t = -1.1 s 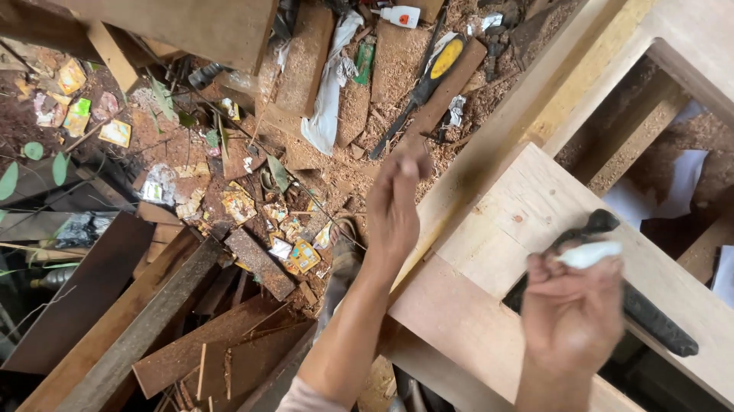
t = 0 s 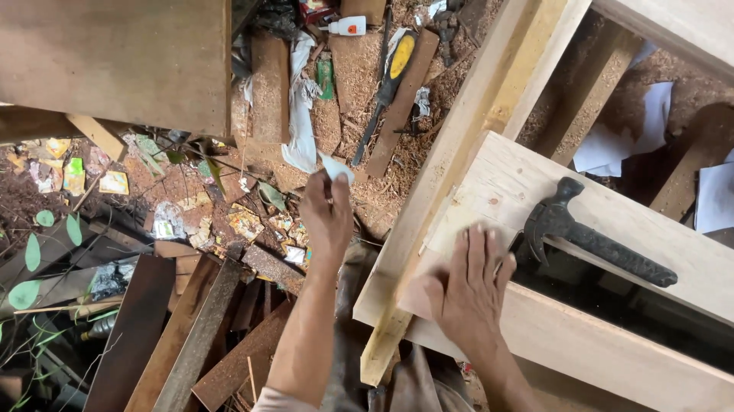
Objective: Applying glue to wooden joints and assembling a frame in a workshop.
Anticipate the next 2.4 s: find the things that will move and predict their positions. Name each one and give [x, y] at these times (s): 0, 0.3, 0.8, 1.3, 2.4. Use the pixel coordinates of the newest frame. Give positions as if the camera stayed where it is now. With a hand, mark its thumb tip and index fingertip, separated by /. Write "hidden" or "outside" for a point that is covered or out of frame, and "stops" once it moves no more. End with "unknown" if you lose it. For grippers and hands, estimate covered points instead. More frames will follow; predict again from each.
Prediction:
small white glue bottle: [337, 171] [342, 147] [361, 118] [363, 104] [363, 104]
left hand: [338, 177]/[340, 190] [340, 153]/[344, 168] [366, 127]/[360, 129] [437, 168]/[438, 147] [440, 181]/[442, 179]
right hand: [426, 277]/[460, 234] [422, 280]/[463, 238] [453, 235]/[490, 203] [463, 229]/[490, 206] [472, 233]/[496, 214]

